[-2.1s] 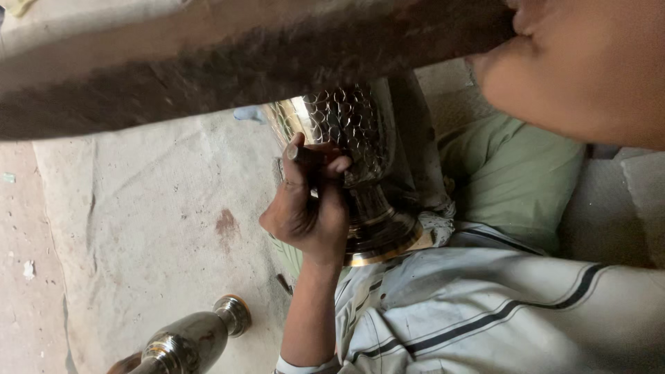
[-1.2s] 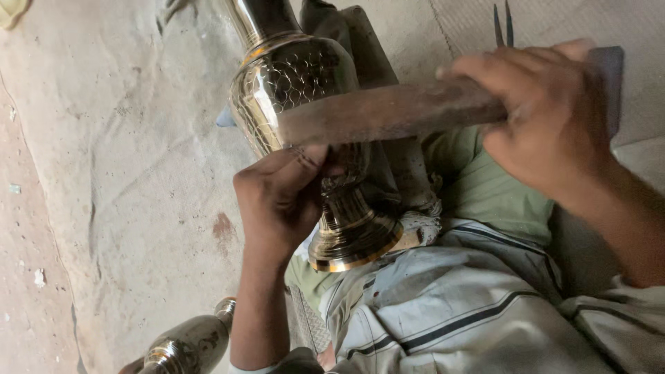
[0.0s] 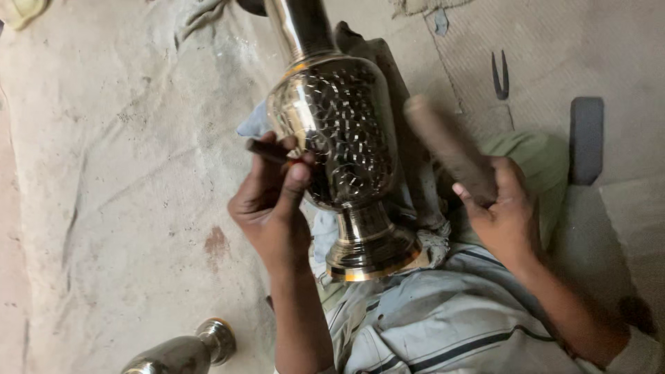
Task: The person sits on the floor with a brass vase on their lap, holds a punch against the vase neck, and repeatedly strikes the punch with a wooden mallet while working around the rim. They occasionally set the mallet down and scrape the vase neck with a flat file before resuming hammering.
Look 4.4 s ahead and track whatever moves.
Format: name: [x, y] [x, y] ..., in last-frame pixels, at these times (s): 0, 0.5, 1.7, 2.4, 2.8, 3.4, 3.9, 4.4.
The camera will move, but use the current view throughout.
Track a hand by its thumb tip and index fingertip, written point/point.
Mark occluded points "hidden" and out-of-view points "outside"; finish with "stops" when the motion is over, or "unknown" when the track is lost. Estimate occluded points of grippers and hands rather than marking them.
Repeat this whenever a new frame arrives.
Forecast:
wooden mallet stick: [459, 158] [447, 67] [603, 72] [480, 78] [427, 39] [344, 40] [401, 56] [592, 41]
small metal punch with red band: [276, 155] [319, 148] [364, 152] [335, 135] [333, 139] [318, 157] [332, 157] [371, 161]
left hand: [303, 165]/[269, 132] [335, 156]/[302, 126] [350, 168]/[375, 139] [344, 151]/[324, 110] [340, 150]/[327, 115] [328, 164]/[302, 139] [337, 163]/[317, 138] [344, 181]/[371, 143]
right hand: [457, 187]/[481, 160] [495, 89]/[459, 51] [514, 146]/[532, 132] [511, 104]/[497, 66] [479, 42]/[440, 20] [450, 35]/[386, 29] [482, 40]/[410, 22] [505, 111]/[506, 85]

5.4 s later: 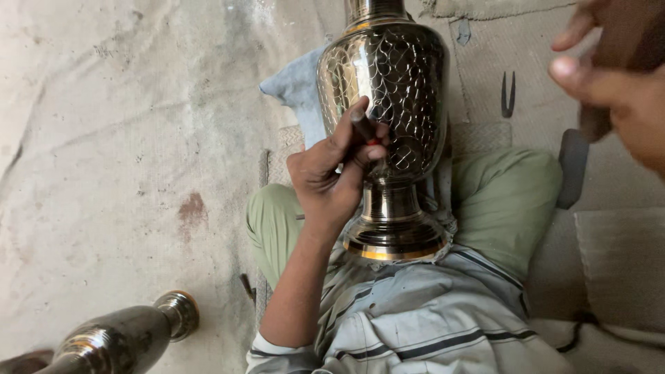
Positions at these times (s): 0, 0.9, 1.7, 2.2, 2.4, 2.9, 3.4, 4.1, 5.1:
wooden mallet stick: [629, 52] [407, 36] [599, 261] [480, 160] [567, 204] [490, 155] [447, 111] [475, 193] [487, 144]
small metal punch with red band: [367, 131] [359, 151] [424, 193] [446, 172] [440, 181] [385, 157] [363, 160] [427, 188] [375, 155]
left hand: [377, 144]/[362, 104] [363, 156]/[351, 126] [367, 183]/[435, 179] [384, 173]/[462, 161] [373, 183]/[430, 178] [375, 160]/[404, 136] [356, 168]/[359, 170] [382, 178]/[455, 169] [368, 159]/[387, 127]
right hand: [552, 92]/[547, 59] [537, 97]/[510, 61] [520, 190]/[546, 180] [471, 198]/[480, 180] [488, 195]/[517, 183] [501, 184]/[509, 169] [530, 136]/[525, 114] [498, 202]/[513, 182] [529, 165]/[521, 139]

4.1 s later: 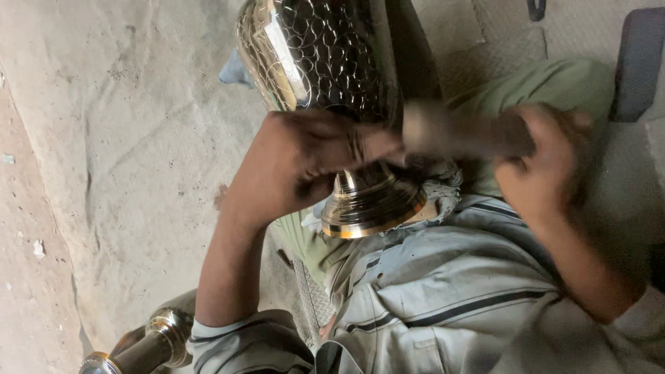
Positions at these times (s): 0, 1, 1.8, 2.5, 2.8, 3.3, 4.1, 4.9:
wooden mallet stick: [478, 135] [472, 76] [610, 94] [545, 107] [502, 78] [477, 57] [604, 6] [443, 104]
small metal punch with red band: [384, 154] [321, 131] [375, 137] [407, 125] [379, 119] [351, 119] [344, 117] [382, 106]
left hand: [341, 151]/[403, 129] [323, 134]/[315, 101] [346, 157]/[373, 123] [350, 148]/[405, 118] [340, 154]/[378, 111] [328, 157]/[345, 107] [331, 138]/[340, 98] [356, 135]/[392, 79]
right hand: [509, 139]/[521, 113] [531, 90]/[513, 60] [530, 122]/[539, 92] [487, 132]/[502, 123] [511, 119]/[536, 86] [545, 74]/[508, 28] [523, 59]/[515, 35] [485, 133]/[482, 104]

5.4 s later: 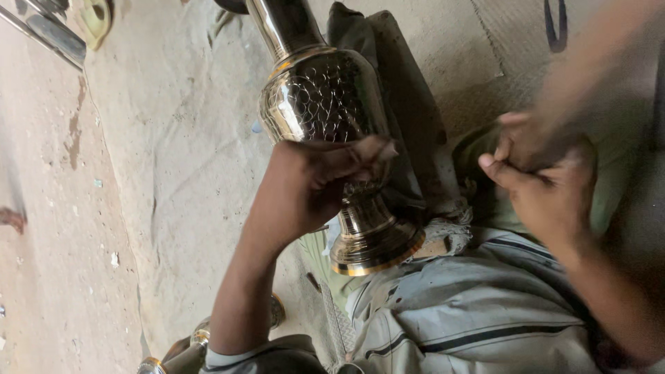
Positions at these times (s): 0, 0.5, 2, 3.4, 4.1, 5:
wooden mallet stick: [572, 93] [442, 96] [449, 139] [389, 82] [494, 82] [510, 99]
small metal punch with red band: [378, 156] [345, 159] [392, 145] [330, 173] [365, 144] [385, 132]
left hand: [351, 182]/[377, 147] [334, 186]/[336, 147] [360, 167]/[401, 129] [327, 179]/[310, 144] [353, 164]/[371, 126] [352, 164]/[379, 136]
right hand: [491, 155]/[499, 130] [498, 97]/[459, 45] [474, 167]/[477, 140] [480, 73]/[410, 50] [501, 126]/[486, 90] [492, 151]/[501, 126]

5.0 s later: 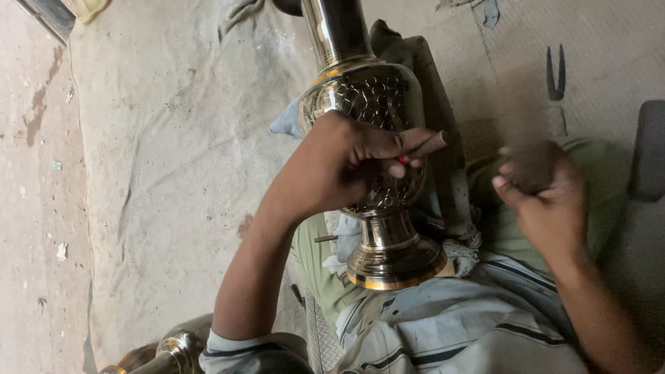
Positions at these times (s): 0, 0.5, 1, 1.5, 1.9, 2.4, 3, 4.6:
wooden mallet stick: [525, 135] [545, 61] [514, 93] [485, 136] [614, 74] [427, 68] [548, 85] hidden
small metal punch with red band: [424, 148] [378, 136] [391, 151] [398, 142] [406, 146] [367, 149] [303, 187] [300, 237]
left hand: [383, 175]/[419, 150] [362, 166]/[376, 129] [366, 178]/[393, 134] [389, 168]/[404, 127] [379, 166]/[402, 133] [361, 160]/[362, 134] [319, 195]/[301, 176] [306, 225]/[300, 212]
right hand: [502, 181]/[514, 159] [544, 104]/[519, 72] [558, 117]/[546, 81] [525, 167]/[527, 145] [527, 147]/[541, 128] [527, 73]/[492, 51] [584, 132]/[594, 109] [522, 149]/[573, 137]

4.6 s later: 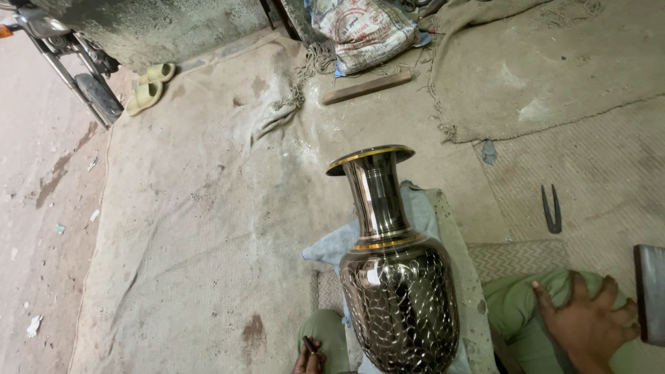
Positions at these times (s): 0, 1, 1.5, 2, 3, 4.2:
dark two-pronged metal divider: [551, 211] [550, 210] [549, 199] [451, 208] [423, 188] [427, 206]
left hand: [316, 332]/[310, 316] [266, 322]/[248, 317] [390, 213]/[339, 182] [397, 209]/[357, 176] [396, 206]/[346, 174] [416, 240]/[374, 175]
right hand: [531, 276]/[578, 271] [542, 211]/[558, 196] [530, 194]/[524, 197] [443, 232]/[429, 193] [423, 207]/[409, 179] [453, 235]/[435, 226]

